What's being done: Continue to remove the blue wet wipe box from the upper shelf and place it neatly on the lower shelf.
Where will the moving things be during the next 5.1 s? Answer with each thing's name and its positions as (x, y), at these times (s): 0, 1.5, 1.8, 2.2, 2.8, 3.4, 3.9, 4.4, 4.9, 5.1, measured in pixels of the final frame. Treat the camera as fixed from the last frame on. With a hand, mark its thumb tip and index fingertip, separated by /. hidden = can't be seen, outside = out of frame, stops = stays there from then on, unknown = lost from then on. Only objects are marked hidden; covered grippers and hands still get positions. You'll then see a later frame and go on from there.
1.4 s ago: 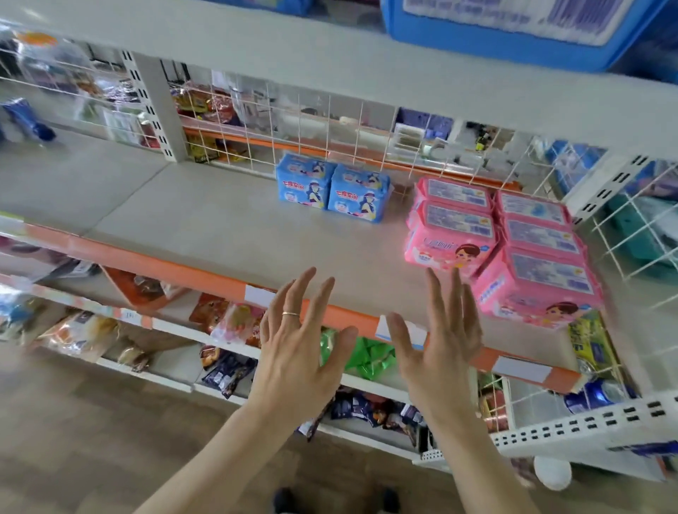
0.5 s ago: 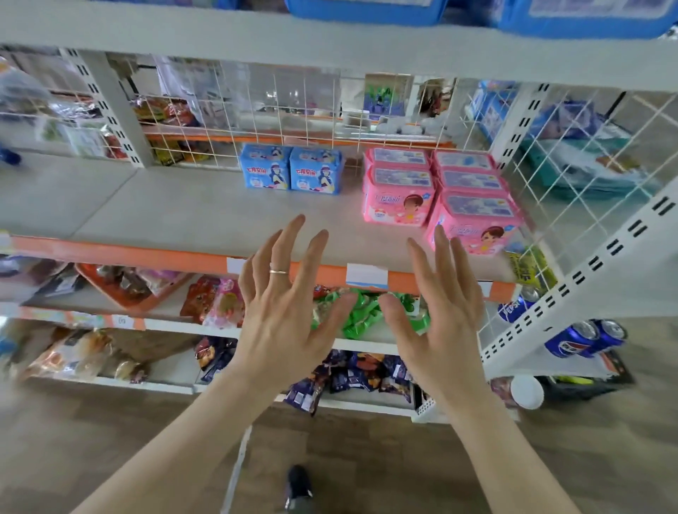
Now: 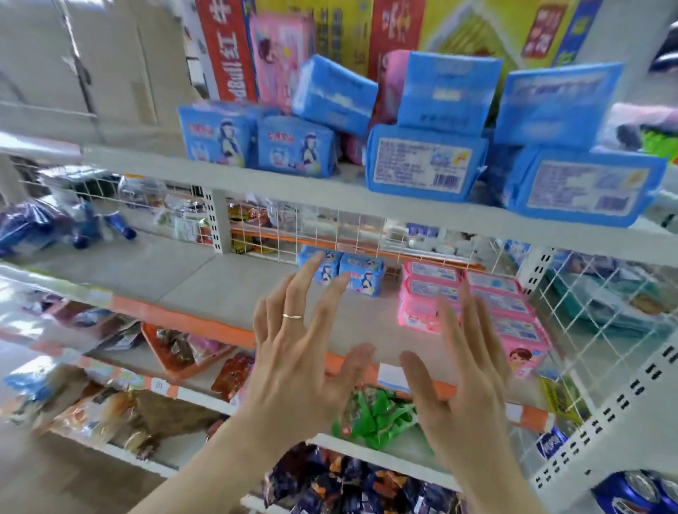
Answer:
small blue wipe pack: (217, 137) (183, 105) (187, 107) (245, 161) (349, 311) (343, 309) (347, 294) (354, 289) (358, 284) (358, 283)
left hand: (368, 337)/(343, 273) (182, 134)/(168, 108) (176, 145)/(157, 113) (230, 192)/(213, 158) (330, 301)/(326, 301) (328, 312)/(318, 296) (334, 303)/(328, 281) (339, 300)/(337, 284) (341, 294)/(340, 280) (343, 293)/(340, 280)
right hand: (406, 347)/(443, 291) (211, 144)/(251, 112) (213, 144)/(241, 125) (282, 191)/(297, 169) (374, 312)/(364, 332) (358, 319)/(356, 324) (360, 316)/(366, 301) (366, 303)/(371, 295) (367, 296)/(372, 292) (369, 294)/(373, 293)

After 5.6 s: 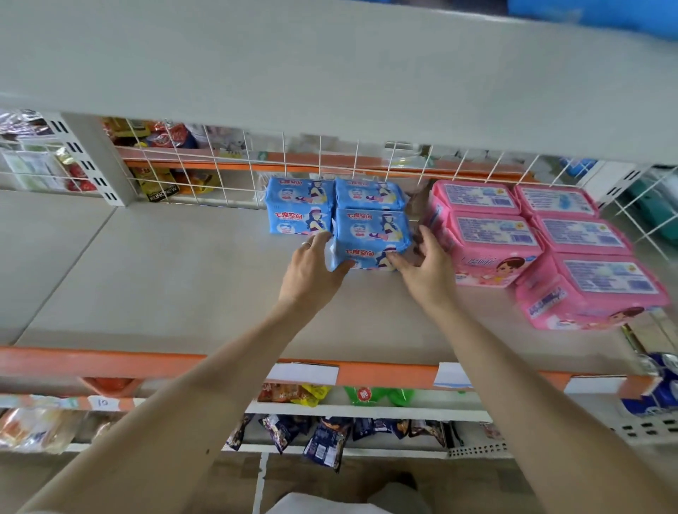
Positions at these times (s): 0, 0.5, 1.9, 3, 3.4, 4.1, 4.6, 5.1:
small blue wipe pack: outside outside outside outside hidden (512, 442) (542, 506) (380, 413)
left hand: (353, 260)/(329, 236) (348, 296)/(335, 253) unknown
right hand: (387, 253)/(414, 225) (376, 281)/(399, 236) unknown

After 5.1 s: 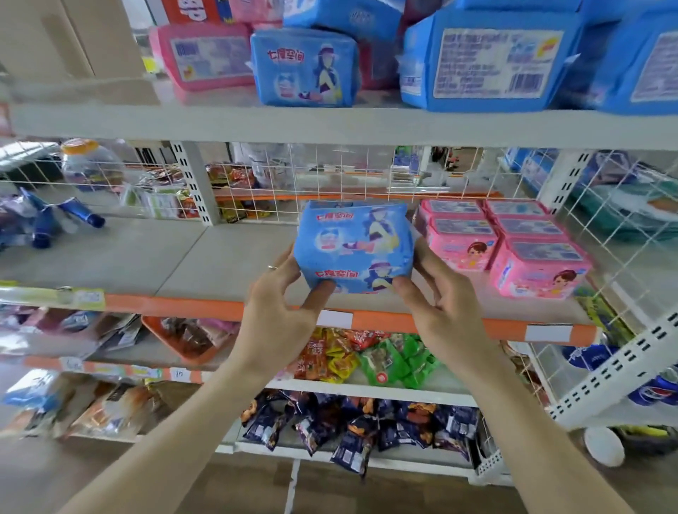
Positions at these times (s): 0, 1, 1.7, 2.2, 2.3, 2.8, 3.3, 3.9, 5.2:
small blue wipe pack: (354, 246) (303, 245) (319, 238) (327, 232) stops
left hand: (332, 279)/(336, 249) (287, 267)/(280, 235) (313, 252)/(296, 224) (324, 246)/(315, 220) (324, 246)/(315, 221) (330, 242)/(317, 218) (332, 248)/(318, 218) (317, 273)/(310, 232) (279, 137)/(265, 95)
right hand: (390, 276)/(394, 224) (327, 270)/(333, 245) (333, 249)/(375, 224) (356, 248)/(378, 222) (359, 248)/(377, 222) (364, 246)/(377, 220) (358, 248)/(377, 220) (327, 259)/(346, 229) (306, 123)/(337, 60)

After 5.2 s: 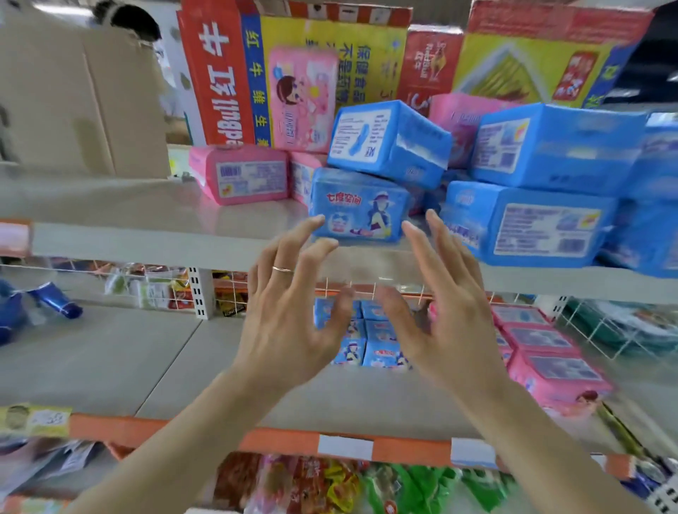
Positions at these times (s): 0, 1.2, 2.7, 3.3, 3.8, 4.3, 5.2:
small blue wipe pack: (358, 207) (362, 214) (428, 395) (407, 384) (396, 372) (394, 363) (395, 367)
left hand: (344, 284)/(331, 241) (326, 238)/(293, 184) (410, 437)/(400, 392) (393, 392)/(388, 369) (381, 392)/(368, 362) (379, 380)/(366, 354) (389, 387)/(362, 357)
right hand: (383, 280)/(409, 221) (415, 228)/(430, 183) (474, 442)/(488, 394) (420, 397)/(425, 374) (406, 390)/(418, 367) (405, 380)/(411, 362) (405, 386)/(422, 355)

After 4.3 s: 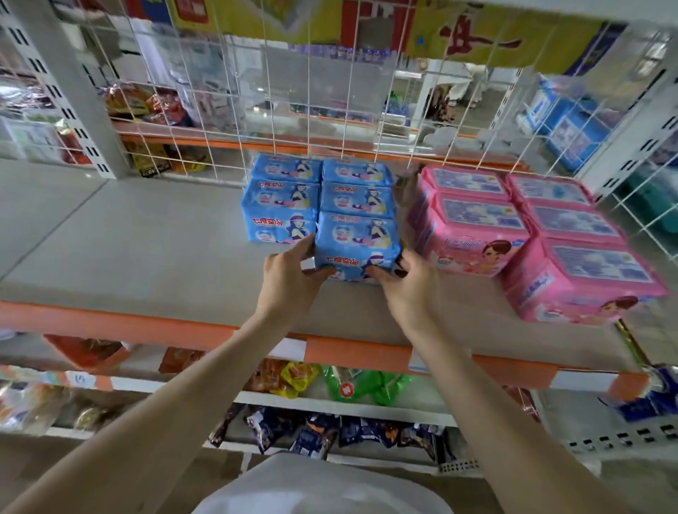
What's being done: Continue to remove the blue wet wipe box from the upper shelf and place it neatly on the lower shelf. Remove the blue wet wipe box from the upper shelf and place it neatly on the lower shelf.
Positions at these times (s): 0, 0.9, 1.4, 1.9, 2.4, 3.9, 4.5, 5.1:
left hand: (331, 267)/(317, 232) (342, 277)/(310, 236) (340, 297)/(321, 238) (343, 385)/(327, 306) outside/(449, 474) unknown
right hand: (368, 269)/(381, 246) (364, 276)/(395, 237) (363, 287)/(399, 237) (365, 376)/(407, 298) outside unknown

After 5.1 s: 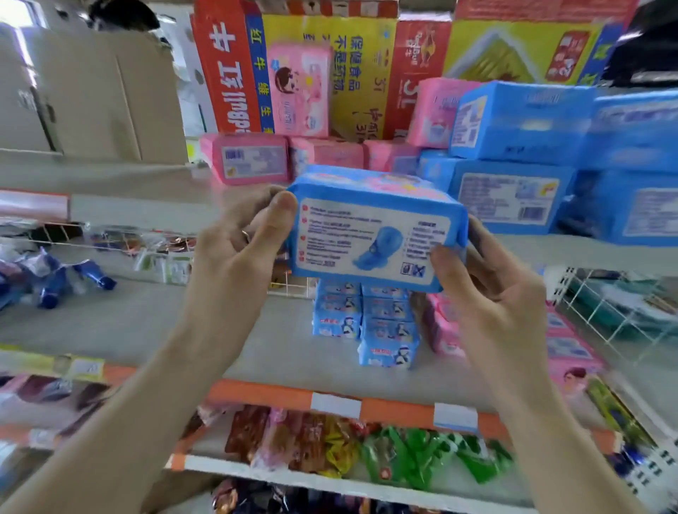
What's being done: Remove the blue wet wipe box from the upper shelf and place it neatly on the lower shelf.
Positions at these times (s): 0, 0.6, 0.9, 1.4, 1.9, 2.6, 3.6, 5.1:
large blue wipe pack with cartoon girl: (377, 230) (439, 417) (474, 449) (486, 442) (495, 454) (483, 438) (441, 502) (131, 398)
left hand: (290, 203)/(305, 206) (373, 403)/(364, 404) (424, 468)/(433, 454) (450, 504)/(437, 435) outside/(420, 436) (445, 501)/(401, 407) (379, 507)/(371, 467) (107, 414)/(113, 385)
right hand: (442, 261)/(450, 217) (523, 430)/(500, 394) (531, 458)/(531, 444) (530, 505)/(545, 413) outside/(562, 430) (549, 501)/(532, 439) (505, 510)/(500, 481) (137, 398)/(169, 390)

